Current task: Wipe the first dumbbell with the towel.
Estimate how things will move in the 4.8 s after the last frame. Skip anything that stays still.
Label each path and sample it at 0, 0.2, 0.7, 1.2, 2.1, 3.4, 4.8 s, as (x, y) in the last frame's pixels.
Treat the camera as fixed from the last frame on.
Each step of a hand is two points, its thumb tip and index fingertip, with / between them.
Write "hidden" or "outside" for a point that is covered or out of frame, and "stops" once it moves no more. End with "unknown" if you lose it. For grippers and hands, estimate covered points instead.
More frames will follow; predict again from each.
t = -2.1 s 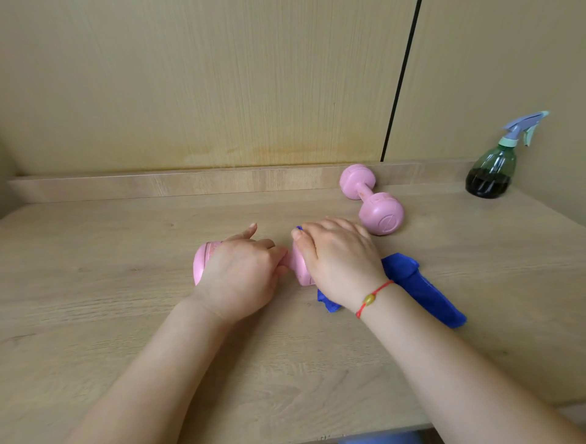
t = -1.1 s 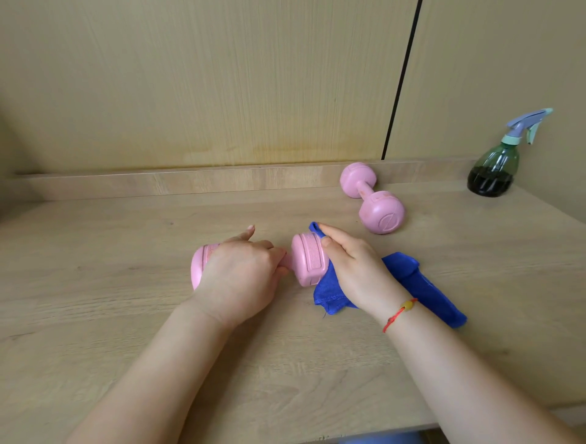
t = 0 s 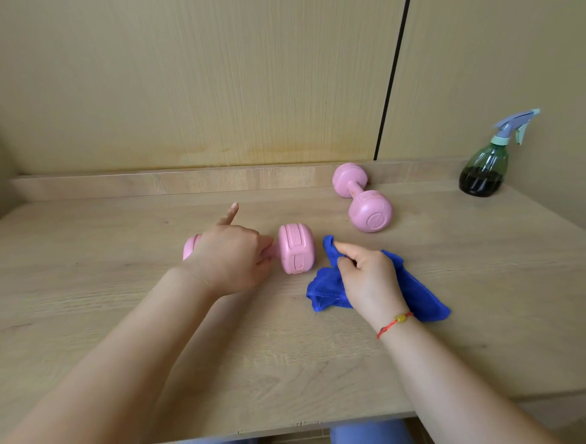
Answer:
blue towel: (375, 284) (373, 283) (370, 285) (370, 284) (364, 278) (341, 282) (333, 283)
left hand: (270, 249)/(254, 257) (249, 264)/(255, 254) (263, 253)/(255, 262) (260, 249)/(256, 256) (260, 258)/(250, 265) (262, 262)/(253, 269) (261, 259)/(255, 265)
right hand: (344, 259)/(330, 242) (339, 250)/(331, 233) (334, 254)/(323, 235) (332, 255)/(321, 238) (326, 243)/(304, 226) (317, 235)/(292, 243) (328, 232)/(301, 229)

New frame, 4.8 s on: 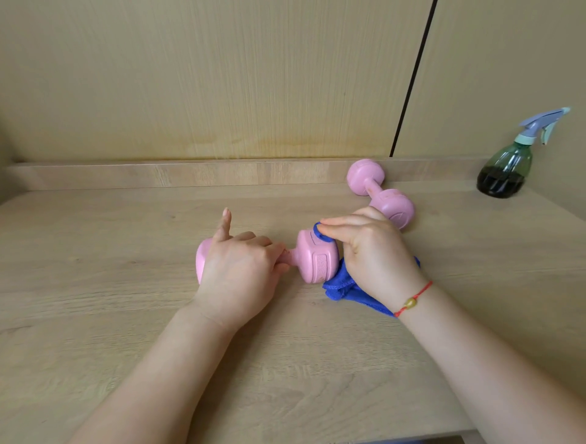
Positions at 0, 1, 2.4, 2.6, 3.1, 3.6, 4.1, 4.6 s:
pink dumbbell: (287, 257) (283, 259) (286, 257) (285, 257) (284, 258) (286, 257) (287, 262) (271, 264)
blue towel: (357, 288) (401, 274) (382, 282) (370, 286) (406, 293) (417, 292) (408, 293) (407, 290)
left hand: (279, 261)/(271, 266) (277, 264)/(263, 243) (274, 264)/(266, 257) (277, 259)/(269, 256) (274, 264)/(271, 255) (278, 264)/(272, 257) (286, 256)/(279, 256) (283, 246)/(283, 256)
right hand: (352, 234)/(321, 229) (331, 249)/(300, 251) (362, 261)/(339, 256) (343, 246)/(319, 236) (357, 267)/(349, 273) (350, 259)/(327, 250) (364, 251)/(343, 238) (361, 253)/(339, 240)

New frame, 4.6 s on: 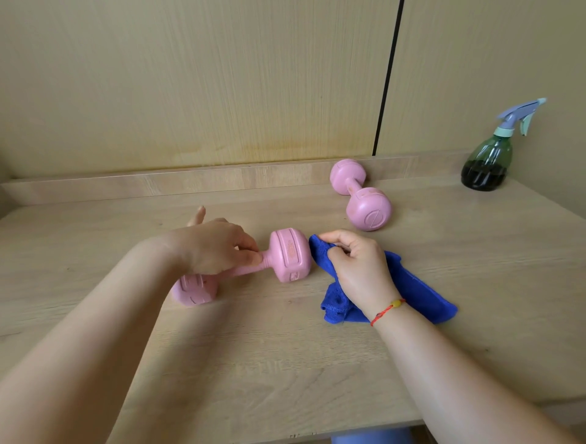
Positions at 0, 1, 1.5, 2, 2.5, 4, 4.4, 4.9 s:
pink dumbbell: (249, 265) (260, 250) (259, 248) (263, 257) (260, 257) (262, 260) (244, 265) (241, 264)
blue towel: (380, 286) (380, 288) (381, 288) (365, 289) (375, 280) (380, 290) stops
left hand: (259, 248)/(261, 257) (245, 255)/(234, 255) (246, 248)/(234, 253) (247, 256)/(238, 263) (249, 259)/(241, 266) (251, 261)/(241, 270) (248, 271)/(257, 258) (247, 283)/(257, 280)
right hand: (336, 251)/(314, 239) (324, 247)/(317, 246) (301, 250)/(293, 246) (329, 235)/(327, 230) (299, 242)/(288, 223) (323, 249)/(297, 241) (321, 250)/(294, 242) (313, 250)/(289, 232)

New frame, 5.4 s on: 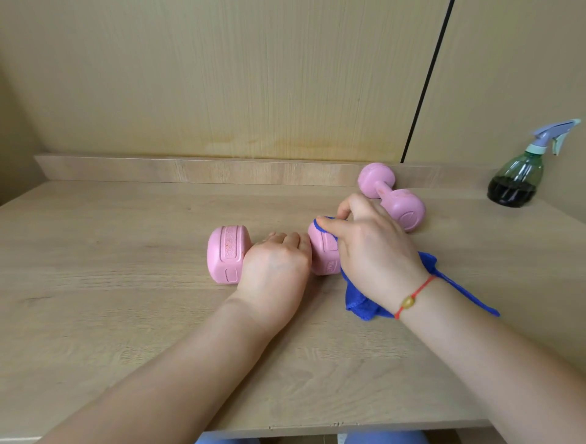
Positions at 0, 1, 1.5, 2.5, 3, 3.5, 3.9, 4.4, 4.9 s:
pink dumbbell: (278, 250) (281, 252) (277, 246) (280, 251) (279, 250) (283, 253) (275, 250) (274, 252) (295, 264)
blue towel: (394, 284) (428, 286) (428, 281) (409, 276) (410, 275) (369, 262) (355, 281) (341, 285) (353, 295)
left hand: (283, 266)/(294, 264) (281, 269)/(292, 263) (281, 264)/(289, 262) (280, 272)/(292, 268) (286, 264)/(291, 243) (251, 278)/(217, 181) (238, 288)/(215, 199) (237, 280)/(215, 198) (256, 298)/(240, 220)
right hand: (351, 228)/(318, 219) (360, 263)/(330, 237) (350, 255)/(329, 239) (334, 229)/(317, 217) (343, 252)/(348, 230) (337, 205)/(346, 190) (316, 233)/(288, 209) (293, 248)/(289, 232) (322, 266)/(315, 251)

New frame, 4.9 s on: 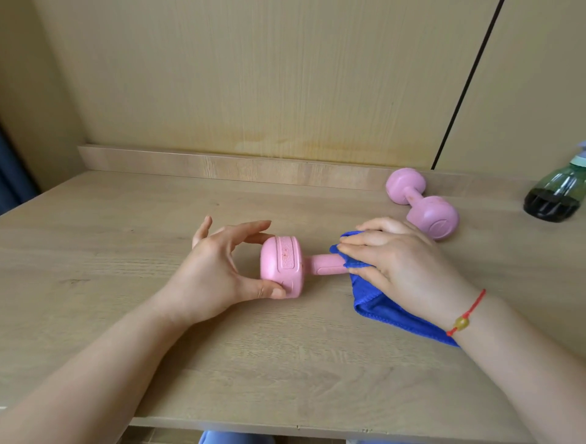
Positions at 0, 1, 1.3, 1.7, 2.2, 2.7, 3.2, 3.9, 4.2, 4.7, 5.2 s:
pink dumbbell: (325, 265) (324, 264) (323, 258) stops
blue towel: (383, 300) (392, 291) (406, 270) (377, 284) (388, 274) (381, 290) (412, 274) (401, 280) (408, 276) (397, 274) (393, 276)
left hand: (289, 296)/(273, 217) (286, 287)/(274, 228) (285, 267)/(278, 233) (283, 251)/(267, 217) (273, 239)/(256, 211) (291, 279)/(254, 201) (290, 287)/(258, 204) (284, 298)/(265, 208) (285, 296)/(268, 211) (286, 296)/(273, 219) (286, 294)/(273, 221)
right hand: (352, 269)/(344, 254) (367, 261)/(354, 249) (334, 272)/(319, 259) (364, 253)/(352, 241) (340, 251)/(341, 239) (345, 252)/(335, 239) (336, 266)/(316, 254) (357, 254)/(337, 244) (358, 254)/(345, 250) (340, 256)/(341, 241) (370, 255)/(360, 260)

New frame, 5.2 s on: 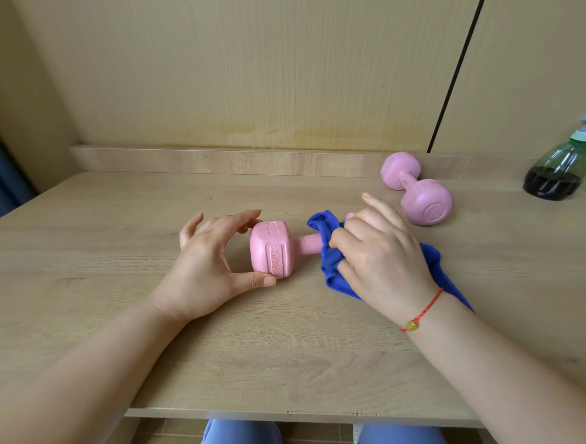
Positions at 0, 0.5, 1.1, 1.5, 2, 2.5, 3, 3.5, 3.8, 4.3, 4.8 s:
blue towel: (385, 261) (401, 266) (399, 266) (399, 270) (407, 273) (379, 268) (369, 262) (369, 262) (371, 260) (361, 254) (360, 252)
left hand: (276, 284)/(261, 211) (278, 280)/(263, 211) (280, 282)/(264, 214) (279, 282)/(264, 215) (279, 280)/(265, 214) (279, 280)/(264, 216) (277, 277)/(262, 212) (271, 262)/(254, 212) (266, 242)/(257, 217) (265, 245)/(245, 200) (268, 282)/(244, 202)
right hand: (361, 241)/(351, 246) (341, 240)/(335, 238) (317, 249)/(312, 223) (323, 256)/(307, 244) (337, 243)/(318, 224) (352, 231)/(338, 220) (381, 224)/(364, 203) (366, 230)/(361, 200) (377, 224)/(363, 199) (370, 218)/(356, 192) (366, 213)/(356, 189)

